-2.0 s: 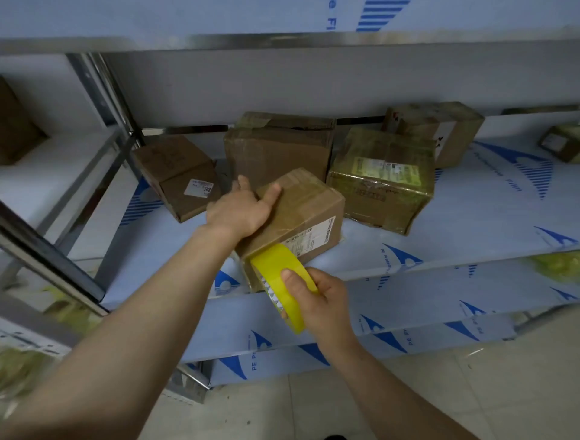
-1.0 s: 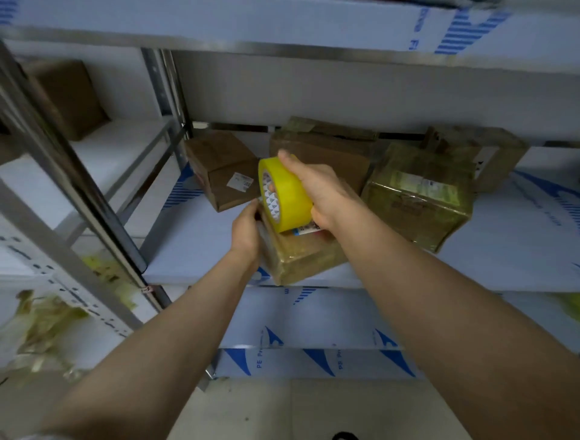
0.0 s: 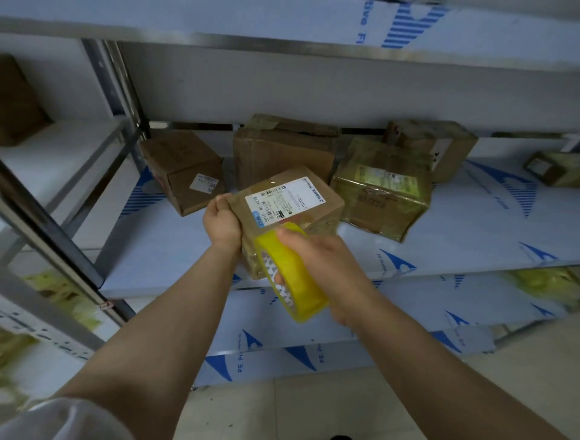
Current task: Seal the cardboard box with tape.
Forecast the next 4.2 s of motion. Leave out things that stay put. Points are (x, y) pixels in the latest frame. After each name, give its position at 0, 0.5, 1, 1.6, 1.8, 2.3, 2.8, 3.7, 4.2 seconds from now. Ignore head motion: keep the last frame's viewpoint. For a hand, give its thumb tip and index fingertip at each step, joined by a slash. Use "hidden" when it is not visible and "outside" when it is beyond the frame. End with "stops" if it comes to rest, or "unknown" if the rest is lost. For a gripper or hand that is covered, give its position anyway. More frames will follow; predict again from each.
taped cardboard box with white shipping label: (286, 218) (291, 224) (293, 224) (293, 225) (292, 225) (286, 227) (258, 227) (262, 195) (263, 199)
yellow tape roll: (290, 272) (292, 299) (287, 290) (286, 290) (287, 290) (287, 283) (238, 182) (245, 240) (250, 260)
left hand: (220, 200)/(234, 198) (232, 200)/(245, 198) (266, 180)/(246, 189) (301, 217)/(266, 188) (268, 183)/(247, 190) (235, 199)/(244, 215) (206, 186)/(218, 187) (200, 185)/(212, 184) (203, 179)/(230, 184)
right hand: (277, 226)/(278, 235) (278, 267)/(286, 300) (275, 265)/(283, 296) (274, 265)/(278, 290) (278, 264)/(282, 293) (276, 253)/(284, 272) (219, 124)/(217, 154) (231, 196)/(241, 231) (231, 229)/(240, 256)

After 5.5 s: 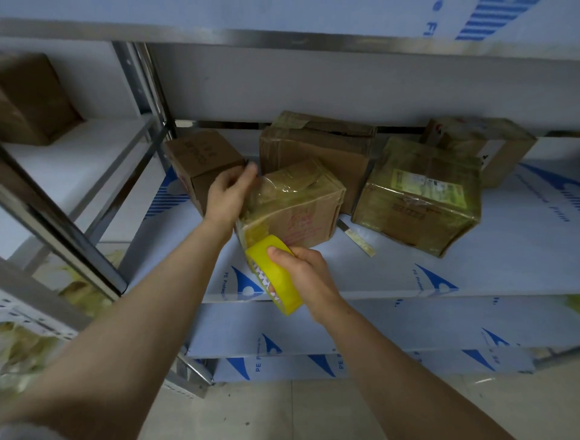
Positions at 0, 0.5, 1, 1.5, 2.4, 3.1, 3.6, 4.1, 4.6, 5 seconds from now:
taped cardboard box with white shipping label: (292, 207) (291, 209) (289, 211) (289, 209) (292, 205) (296, 207) (308, 197) (303, 200) (297, 210) (293, 202)
yellow tape roll: (275, 274) (263, 276) (262, 275) (262, 275) (264, 266) (264, 264) (268, 263) (266, 274) (264, 297) (264, 299)
utility knife: (356, 239) (356, 239) (356, 239) (356, 239) (345, 232) (372, 190) (255, 192) (253, 201) (252, 186) (260, 225)
left hand: (254, 171)/(248, 174) (274, 214)/(265, 187) (265, 225)/(257, 194) (266, 225)/(257, 198) (259, 226)/(256, 179) (264, 220)/(259, 228) (257, 226)/(274, 225) (255, 236)/(274, 238) (250, 255)/(271, 265) (259, 256)/(279, 265)
right hand: (267, 251)/(266, 263) (253, 260)/(251, 269) (264, 246)/(257, 265) (259, 255)/(256, 258) (348, 236)/(340, 241) (360, 203)/(356, 194) (247, 206)/(256, 190) (242, 203)/(250, 187) (235, 208)/(245, 188) (268, 213)/(263, 210)

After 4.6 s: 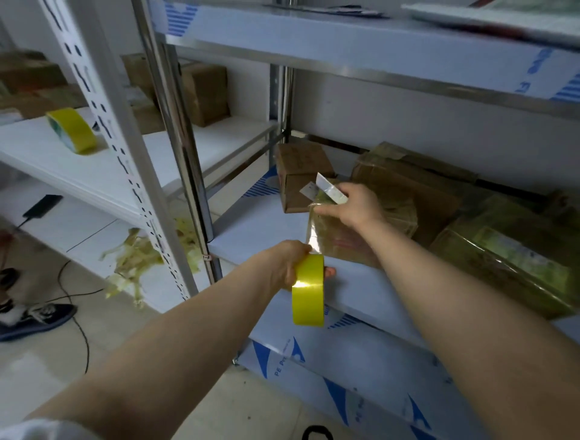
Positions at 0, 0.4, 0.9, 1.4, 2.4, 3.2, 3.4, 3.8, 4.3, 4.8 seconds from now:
yellow tape roll: (308, 289) (307, 290) (309, 282) (310, 282) (283, 295) (281, 283) (285, 282) (287, 280) (304, 279) (342, 282)
utility knife: (332, 190) (326, 222) (347, 250) (367, 277) stops
left hand: (310, 250)/(323, 264) (316, 254)/(330, 266) (314, 246)/(331, 259) (319, 246)/(332, 259) (299, 257)/(302, 275) (294, 242)/(297, 261) (299, 242)/(302, 260) (302, 241)/(307, 260) (330, 244)/(334, 256) (360, 242)/(353, 236)
right hand: (311, 206)/(326, 194) (337, 219)/(334, 217) (349, 244)/(343, 240) (357, 250)/(373, 263) (307, 220)/(313, 186) (308, 223)/(313, 186) (326, 223)/(313, 184) (334, 226)/(313, 186) (332, 234)/(334, 239) (362, 235)/(359, 240)

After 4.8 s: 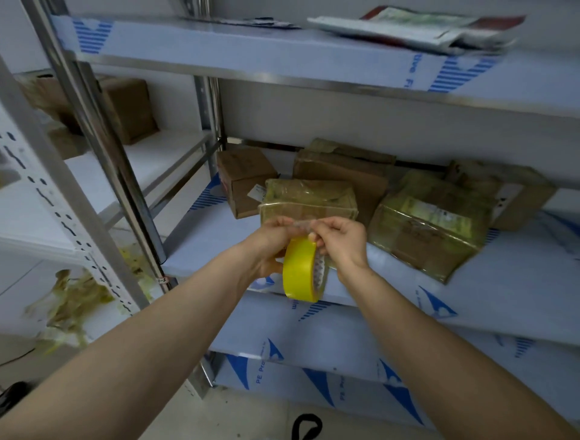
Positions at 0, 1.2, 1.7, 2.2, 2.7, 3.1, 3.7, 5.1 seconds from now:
taped cardboard box with white shipping label: (308, 209) (308, 209) (308, 209) (308, 209) (301, 216) (305, 214) (305, 218) (384, 195)
yellow tape roll: (304, 269) (315, 271) (313, 269) (279, 255) (191, 222) (202, 231) (228, 240) (228, 240)
left hand: (313, 229)/(306, 225) (308, 223)/(308, 214) (320, 234)/(314, 240) (289, 242)/(288, 236) (226, 229)/(218, 210) (248, 228)/(235, 213) (302, 189)/(288, 179) (351, 142)/(347, 147)
right hand: (313, 224)/(312, 228) (323, 237)/(324, 230) (322, 230)/(322, 235) (281, 213)/(283, 217) (307, 202)/(312, 192) (328, 210)/(321, 200) (335, 198)/(334, 190) (455, 196)/(445, 208)

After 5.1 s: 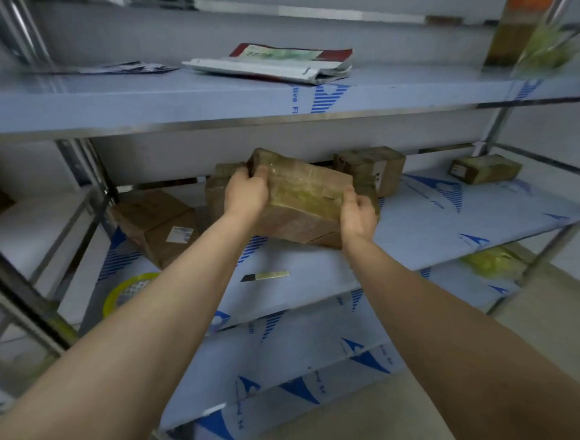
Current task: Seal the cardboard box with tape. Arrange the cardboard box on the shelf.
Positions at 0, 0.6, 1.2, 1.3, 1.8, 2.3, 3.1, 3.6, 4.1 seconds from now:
taped cardboard box with white shipping label: (301, 200) (457, 201) (556, 220) (550, 216) (517, 192) (499, 191) (486, 190) (480, 185) (480, 185)
left hand: (259, 163)/(256, 168) (459, 184)/(428, 158) (578, 199)/(572, 190) (572, 197)/(567, 186) (524, 168)/(521, 169) (521, 169)/(515, 170) (539, 179)/(526, 177) (521, 193)/(504, 184) (453, 202)/(437, 203)
right hand: (352, 185)/(347, 195) (531, 216)/(516, 214) outside outside outside (570, 172)/(561, 178) (562, 177)/(556, 179) (530, 189)/(519, 191) (456, 192)/(444, 195)

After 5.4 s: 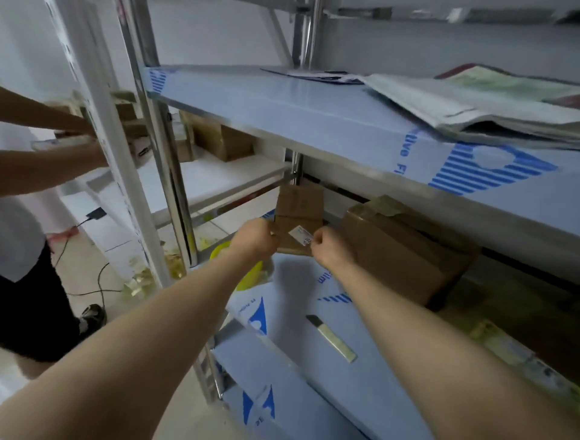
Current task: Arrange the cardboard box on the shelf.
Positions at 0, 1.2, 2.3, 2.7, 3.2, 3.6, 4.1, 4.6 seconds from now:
small brown cardboard box with red sticker: (298, 219) (306, 247) (349, 284) (341, 277) (331, 285) (331, 284) (317, 271) (304, 292)
left hand: (272, 235)/(275, 231) (288, 225)/(317, 219) (290, 242)/(314, 236) (270, 236)/(302, 228) (278, 228)/(298, 224) (282, 218)/(278, 238) (263, 216)/(271, 252) (263, 251)/(264, 266)
right hand: (314, 238)/(315, 236) (310, 256)/(328, 255) (396, 332)/(392, 325) (375, 307)/(395, 300) (377, 311)/(337, 307) (363, 309)/(341, 312) (341, 319)/(325, 326) (323, 330)/(320, 344)

